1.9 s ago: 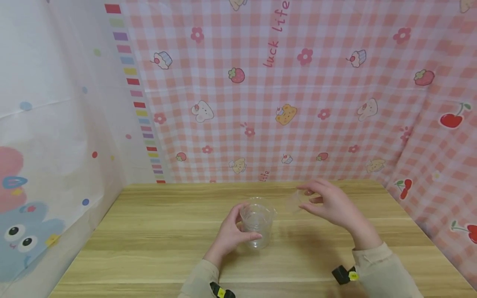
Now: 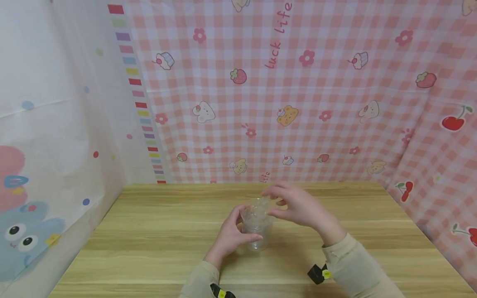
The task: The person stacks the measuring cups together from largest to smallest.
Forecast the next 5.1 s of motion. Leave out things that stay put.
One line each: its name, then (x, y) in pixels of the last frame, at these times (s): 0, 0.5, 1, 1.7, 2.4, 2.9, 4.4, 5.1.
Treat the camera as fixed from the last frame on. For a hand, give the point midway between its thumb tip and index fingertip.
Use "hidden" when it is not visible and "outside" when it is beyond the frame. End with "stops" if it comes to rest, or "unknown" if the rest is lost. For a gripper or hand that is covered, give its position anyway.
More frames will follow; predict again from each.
small clear plastic measuring cup: (262, 208) (257, 212) (257, 215) (255, 218) (253, 219) stops
right hand: (262, 203) (259, 207) (256, 209) (254, 212) (253, 214) (251, 215) (248, 218) (250, 219)

